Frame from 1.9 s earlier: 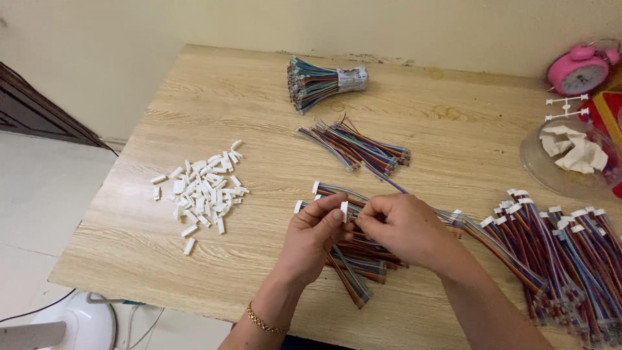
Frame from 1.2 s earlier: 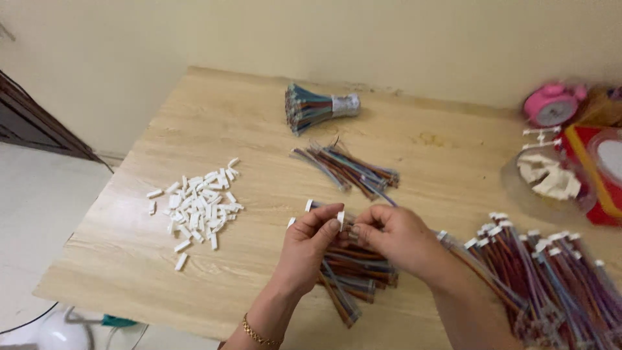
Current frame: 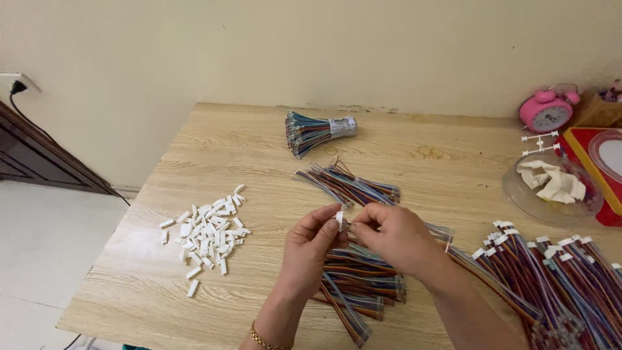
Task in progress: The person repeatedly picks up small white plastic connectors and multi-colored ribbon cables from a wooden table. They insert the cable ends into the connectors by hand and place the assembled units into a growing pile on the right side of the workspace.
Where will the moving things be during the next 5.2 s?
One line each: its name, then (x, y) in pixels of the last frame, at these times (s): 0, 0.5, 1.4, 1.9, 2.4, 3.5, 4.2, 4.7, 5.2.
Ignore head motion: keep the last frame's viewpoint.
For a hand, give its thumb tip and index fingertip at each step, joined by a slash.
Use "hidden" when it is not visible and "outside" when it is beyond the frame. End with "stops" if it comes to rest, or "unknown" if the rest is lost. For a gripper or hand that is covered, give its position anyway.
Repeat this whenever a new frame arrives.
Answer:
white plastic connector: (339, 220) (340, 219) (343, 221) (344, 221) (340, 225) (293, 218) hidden hidden hidden
multi-colored ribbon cable: (428, 230) (429, 229) (426, 232) (425, 231) (422, 231) (344, 219) (364, 237) (355, 242) (356, 253)
left hand: (334, 223)/(340, 209) (332, 220)/(340, 207) (338, 227)/(345, 220) (337, 226)/(344, 221) (340, 233)/(343, 227) (291, 222)/(296, 217) (361, 236)/(359, 234) (340, 242)/(342, 242) (362, 247)/(358, 247)
right hand: (356, 229)/(361, 232) (353, 230)/(361, 231) (353, 232)/(360, 235) (351, 234)/(356, 236) (349, 240)/(356, 242) (387, 214)/(386, 222) (371, 240)/(372, 237) (380, 232)/(380, 236) (368, 239)/(374, 242)

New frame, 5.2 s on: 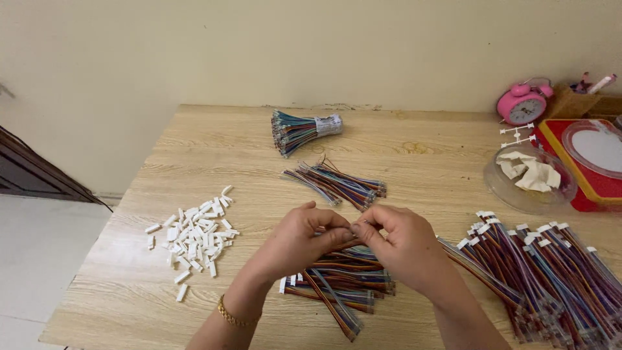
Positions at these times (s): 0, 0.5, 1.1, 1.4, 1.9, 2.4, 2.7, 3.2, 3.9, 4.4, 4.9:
white plastic connector: hidden hidden hidden (293, 226) (298, 225) (296, 235) (317, 252) (323, 248) (325, 253) (326, 242) (326, 231)
multi-colored ribbon cable: (345, 241) (340, 247) (335, 232) (343, 231) (334, 232) (334, 234) (335, 230) (339, 221) stops
left hand: (351, 234)/(347, 235) (339, 243)/(337, 242) (303, 232)/(299, 234) (315, 230)/(310, 232) (325, 229)/(320, 226) (321, 233)/(317, 233) (330, 229)/(324, 231) (331, 223)/(333, 219) (330, 218)/(336, 222) (329, 215)/(331, 220) (327, 238)/(331, 237)
right hand: (356, 227)/(362, 229) (355, 231)/(363, 232) (374, 223)/(374, 225) (381, 220)/(388, 207) (347, 230)/(351, 230) (349, 237)/(352, 235) (337, 232)/(336, 226) (347, 225)/(345, 225) (350, 228)/(349, 231) (343, 224)/(344, 225) (344, 224)/(346, 224)

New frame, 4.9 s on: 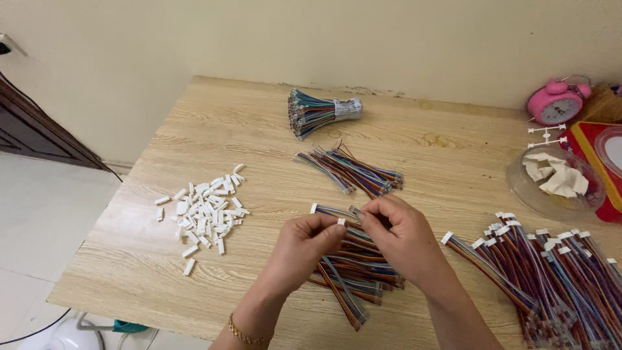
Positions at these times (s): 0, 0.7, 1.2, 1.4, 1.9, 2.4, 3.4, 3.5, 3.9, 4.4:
white plastic connector: (341, 222) (342, 219) (342, 219) (341, 219) (341, 217) (345, 214) (349, 215) (352, 216) (353, 220) (354, 220)
multi-colored ribbon cable: (357, 215) (354, 223) (352, 223) (351, 223) (351, 222) (354, 220) (359, 223) (361, 222) (363, 226) (362, 228)
left hand: (341, 229)/(345, 228) (335, 214)/(341, 220) (336, 215)/(344, 221) (334, 212)/(339, 223) (335, 212)/(343, 221) (337, 214)/(348, 215) (349, 219)/(357, 217) (349, 222)/(358, 219) stops
right hand: (361, 217)/(363, 217) (359, 224)/(364, 229) (358, 225)/(365, 227) (359, 224)/(365, 227) (359, 222)/(365, 226) (363, 221)/(371, 221) stops

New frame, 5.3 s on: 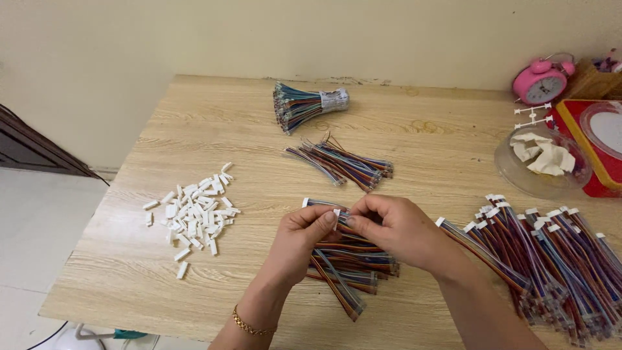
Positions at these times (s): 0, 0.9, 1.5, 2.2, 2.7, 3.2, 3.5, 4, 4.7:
white plastic connector: (336, 213) (332, 217) (301, 219) hidden hidden hidden hidden hidden hidden
multi-colored ribbon cable: hidden hidden (359, 156) (358, 149) (369, 141) (322, 157) (310, 178) (329, 179) (321, 181)
left hand: (332, 214)/(342, 214) (330, 221)/(338, 217) (295, 220)/(294, 216) (310, 225)/(306, 210) (332, 212)/(337, 203) (335, 195)/(344, 186) (335, 187)/(344, 191) (334, 187)/(346, 195) (342, 194)/(353, 204)
right hand: (350, 222)/(351, 222) (340, 222)/(345, 223) (382, 158)/(386, 153) (382, 157)/(384, 158) (384, 152)/(386, 148) (357, 184)/(359, 174) (351, 207)/(354, 190) (370, 198)/(368, 194) (367, 198)/(361, 197)

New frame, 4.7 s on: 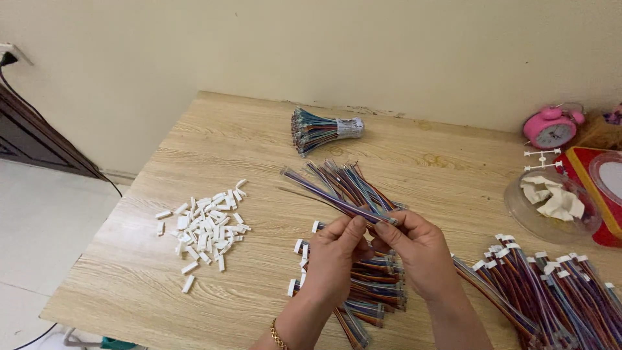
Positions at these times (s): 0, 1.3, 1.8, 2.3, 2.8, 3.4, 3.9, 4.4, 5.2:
multi-colored ribbon cable: (340, 203) (345, 217) (350, 220) (355, 224) (355, 223) (347, 214) (362, 218) (365, 222) (406, 247)
white plastic connector: (241, 183) (241, 183) (241, 183) (241, 183) (241, 183) (241, 183) (267, 186) (296, 191) (346, 236)
left hand: (360, 218)/(370, 229) (335, 208)/(344, 208) (344, 217)/(354, 213) (339, 212)/(352, 221) (342, 220)/(348, 221) (336, 210)/(343, 212) (249, 184)/(239, 185) (297, 196)/(300, 191) (341, 239)/(349, 222)
right hand: (384, 224)/(378, 222) (363, 227)/(359, 215) (357, 226)/(349, 225) (363, 227)/(360, 232) (362, 229)/(353, 227) (356, 221)/(350, 223) (367, 220)/(364, 227) (369, 222)/(367, 231) (372, 250)/(375, 254)

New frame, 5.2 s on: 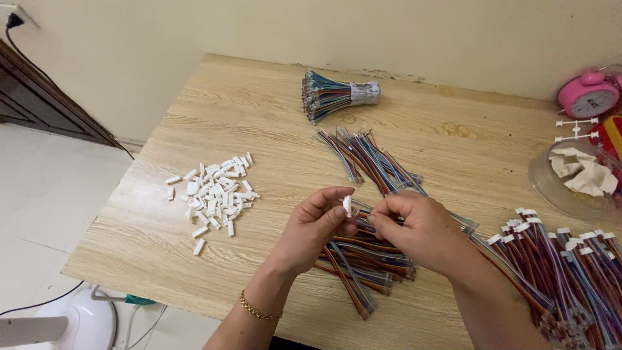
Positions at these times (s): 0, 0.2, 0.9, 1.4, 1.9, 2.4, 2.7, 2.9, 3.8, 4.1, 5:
multi-colored ribbon cable: (408, 218) (409, 219) (420, 216) (417, 214) (420, 214) stops

